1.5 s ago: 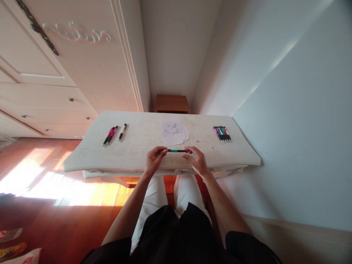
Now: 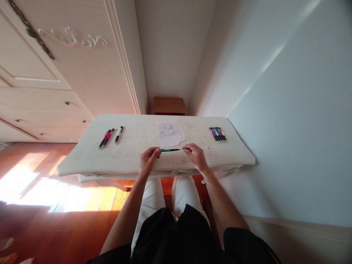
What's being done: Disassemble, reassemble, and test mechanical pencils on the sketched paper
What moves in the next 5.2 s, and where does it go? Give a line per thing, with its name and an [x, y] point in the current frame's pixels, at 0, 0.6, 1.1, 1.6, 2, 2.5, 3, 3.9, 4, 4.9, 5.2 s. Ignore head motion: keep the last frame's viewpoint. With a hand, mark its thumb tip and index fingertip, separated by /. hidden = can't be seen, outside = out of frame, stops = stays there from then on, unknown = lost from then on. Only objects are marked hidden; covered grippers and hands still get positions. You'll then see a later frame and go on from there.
left hand: [160, 149]/[160, 149] [160, 150]/[161, 149] [163, 154]/[163, 150] [162, 150]/[164, 153] [166, 154]/[166, 150] [163, 147]/[164, 149] [163, 151]/[162, 145] [162, 148]/[164, 150] [163, 150]/[164, 150] stops

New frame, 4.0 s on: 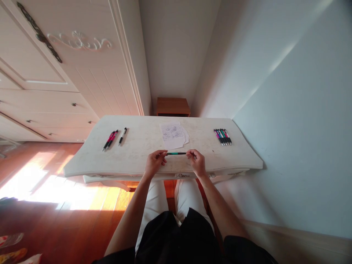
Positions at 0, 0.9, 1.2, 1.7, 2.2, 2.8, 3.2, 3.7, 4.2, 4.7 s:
left hand: [167, 152]/[167, 152] [166, 153]/[164, 148] [168, 153]/[168, 154] [165, 152]/[166, 151] [167, 155]/[167, 153] [166, 155]/[164, 151] [164, 154]/[163, 150] [165, 150]/[162, 147] [172, 147]/[168, 143] [181, 152]/[178, 148]
right hand: [187, 153]/[187, 154] [188, 153]/[187, 154] [188, 153]/[187, 154] [189, 153]/[188, 153] [188, 153]/[187, 154] [187, 154]/[185, 156] [183, 156]/[185, 152] [180, 158]/[180, 158] [179, 159]/[179, 160] [180, 156]/[178, 148]

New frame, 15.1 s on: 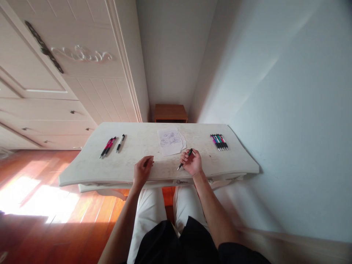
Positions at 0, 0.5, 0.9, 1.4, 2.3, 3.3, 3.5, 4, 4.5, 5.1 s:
green mechanical pencil: [185, 159] [187, 159] [186, 160] [187, 160] [181, 140] [180, 140] [178, 142] [179, 140] [175, 142] [178, 140]
left hand: [152, 159]/[153, 158] [152, 160]/[153, 158] [152, 159]/[154, 158] [152, 159]/[153, 157] [158, 142]/[159, 140] [163, 136]/[165, 135] stops
right hand: [192, 149]/[190, 153] [193, 149]/[191, 154] [193, 150]/[192, 155] [190, 149]/[188, 149] [176, 140]/[176, 141] [175, 142]/[174, 143] [173, 143]/[172, 145] [173, 141]/[172, 142] [170, 143]/[168, 144] [172, 140]/[171, 141]

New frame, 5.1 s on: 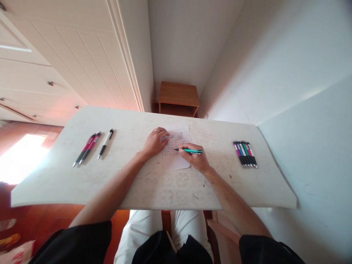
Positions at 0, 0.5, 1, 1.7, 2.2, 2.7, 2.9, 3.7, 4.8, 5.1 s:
green mechanical pencil: [189, 151] [188, 151] [191, 150] [191, 147] [193, 143] stops
right hand: [181, 150]/[178, 150] [180, 152]/[178, 151] [182, 149]/[180, 149] [183, 145]/[182, 145] [185, 142]/[184, 142] stops

